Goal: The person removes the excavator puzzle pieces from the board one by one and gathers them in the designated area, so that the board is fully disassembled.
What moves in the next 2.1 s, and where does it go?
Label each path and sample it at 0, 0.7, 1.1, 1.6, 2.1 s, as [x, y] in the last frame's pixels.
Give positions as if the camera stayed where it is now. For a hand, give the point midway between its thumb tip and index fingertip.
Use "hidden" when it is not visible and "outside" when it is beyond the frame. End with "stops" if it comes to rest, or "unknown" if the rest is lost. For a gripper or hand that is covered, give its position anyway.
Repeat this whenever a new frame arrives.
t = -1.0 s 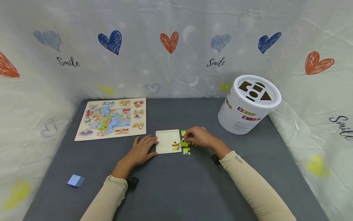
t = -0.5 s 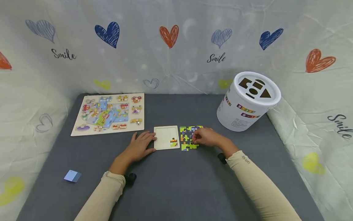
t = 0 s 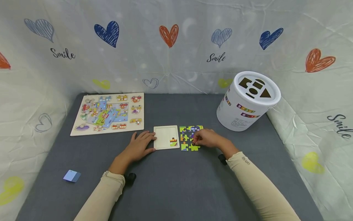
green and orange corner jigsaw piece: [173, 142] [174, 143] [173, 143] [174, 142] [184, 138]
right hand: [193, 144] [173, 140] [171, 142] [170, 138] [182, 134]

